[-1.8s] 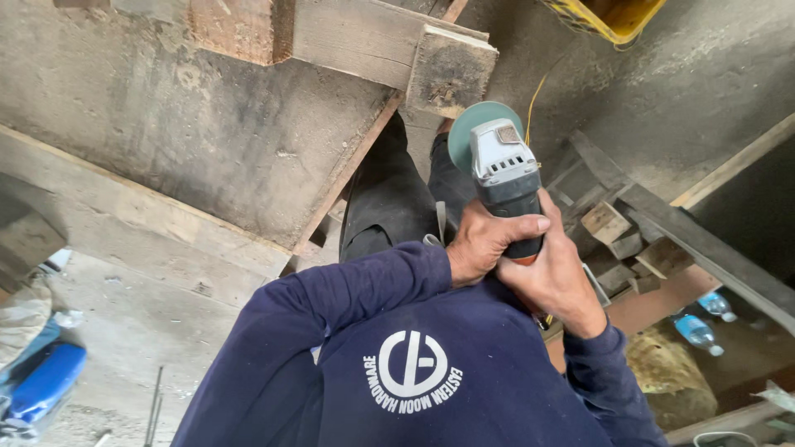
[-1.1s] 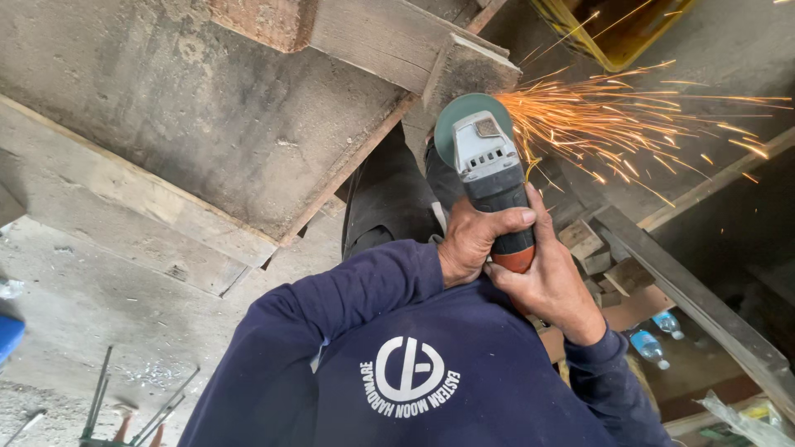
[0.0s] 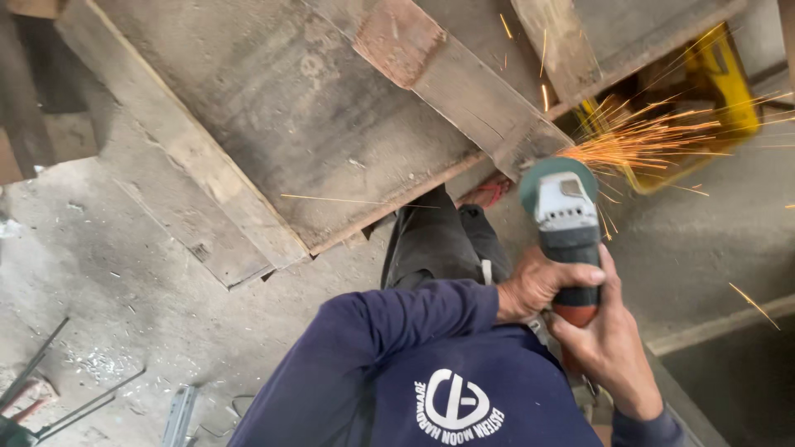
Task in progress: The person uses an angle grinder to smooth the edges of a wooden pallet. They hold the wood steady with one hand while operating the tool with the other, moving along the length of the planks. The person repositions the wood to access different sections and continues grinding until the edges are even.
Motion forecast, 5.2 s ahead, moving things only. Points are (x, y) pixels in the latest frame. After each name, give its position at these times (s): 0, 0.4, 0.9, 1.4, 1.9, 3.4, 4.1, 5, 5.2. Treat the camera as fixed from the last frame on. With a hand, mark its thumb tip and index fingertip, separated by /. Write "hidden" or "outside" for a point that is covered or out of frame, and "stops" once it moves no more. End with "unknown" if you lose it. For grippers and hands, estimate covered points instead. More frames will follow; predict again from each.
angle grinder: (568, 236) (565, 229) (569, 226) (565, 224) (576, 229) (574, 223) (667, 258) outside outside
left hand: (595, 272)/(599, 256) (594, 265)/(598, 252) (602, 263)/(606, 248) (599, 256)/(603, 245) (612, 265)/(617, 249) (612, 249)/(617, 233) (682, 286)/(674, 257) (662, 187)/(672, 105) (660, 124)/(648, 84)
right hand: (554, 317)/(607, 245) (555, 309)/(606, 234) (566, 309)/(617, 232) (569, 305)/(614, 225) (580, 311)/(625, 231) (586, 296)/(629, 212) (612, 294)/(649, 263) (707, 89)/(732, 38) (676, 93)/(695, 37)

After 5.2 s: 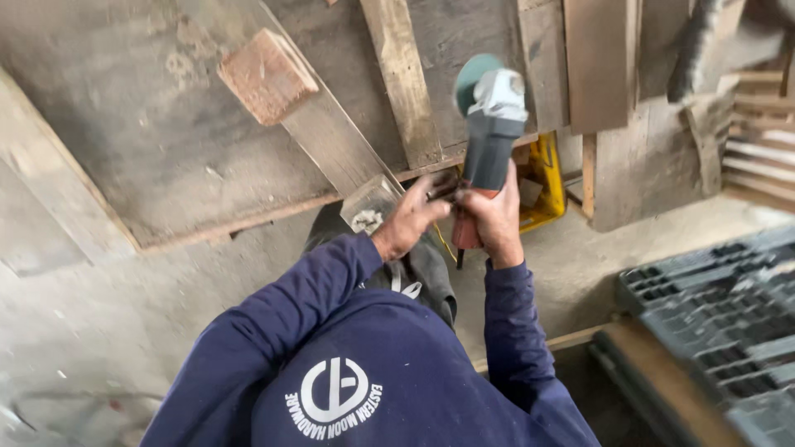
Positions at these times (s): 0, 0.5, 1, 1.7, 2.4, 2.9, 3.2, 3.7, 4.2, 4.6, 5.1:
angle grinder: (491, 139) (446, 148) (440, 116) (439, 114) (436, 112) (458, 39) (460, 33) (486, 36) stops
pale pallet plank with reddish and grey blocks: (273, 82) (273, 82) (273, 82) (273, 82) (273, 82) (273, 82) (273, 82) (221, 108) (179, 254) (198, 357) (136, 296)
left hand: (453, 214)/(457, 178) (474, 165)/(473, 158) (466, 134)/(465, 131) (466, 134)/(461, 130) (465, 133)/(458, 124) (432, 114)/(402, 97) (323, 68)/(240, 66) (231, 106)/(190, 103) (201, 268)/(169, 248) (236, 362)/(172, 373) (180, 290)/(135, 288)
right hand: (464, 194)/(484, 156) (449, 203)/(467, 146) (442, 176)/(455, 117) (437, 177)/(452, 118) (434, 173)/(452, 117) (443, 98)/(466, 56) (443, 108)/(466, 58) (308, 156)/(308, 125) (281, 247)/(268, 214) (279, 303)/(265, 289) (198, 277)/(188, 262)

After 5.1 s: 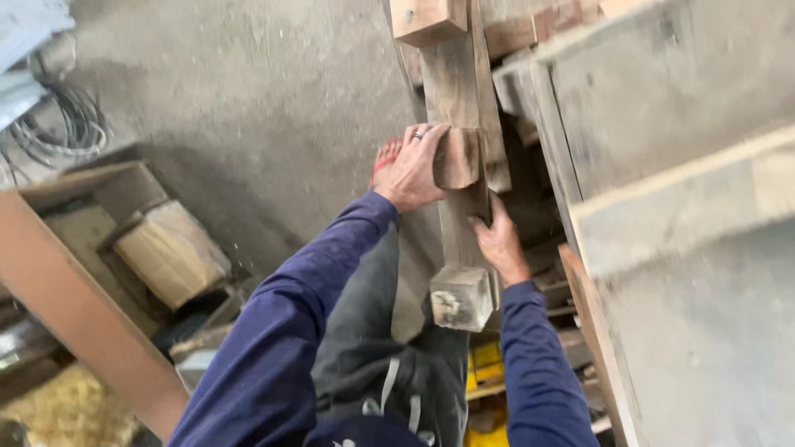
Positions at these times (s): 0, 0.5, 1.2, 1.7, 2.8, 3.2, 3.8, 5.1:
pale pallet plank with reddish and grey blocks: (457, 156) (468, 1) (467, 4) outside stops
left hand: (446, 192)/(443, 123) (465, 56)/outside (468, 48)/outside (483, 41)/outside outside outside outside outside
right hand: (470, 217)/(480, 190) (466, 109)/(477, 88) (466, 149)/(499, 111) (466, 147)/(513, 109) (755, 273)/outside outside outside outside

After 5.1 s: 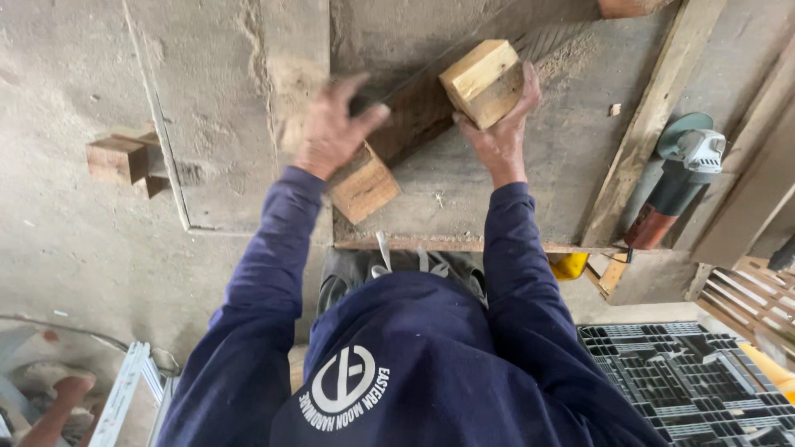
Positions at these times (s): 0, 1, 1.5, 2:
dark pallet plank with yellowish middle block: (478, 84) (496, 103) (508, 116) (501, 127)
left hand: (377, 111)/(361, 72) (421, 187)/(381, 168) (449, 158)/(442, 140) (444, 161)/(436, 151)
right hand: (456, 113)/(530, 63) (468, 114)/(504, 84) (482, 159)/(524, 125) (483, 164)/(514, 127)

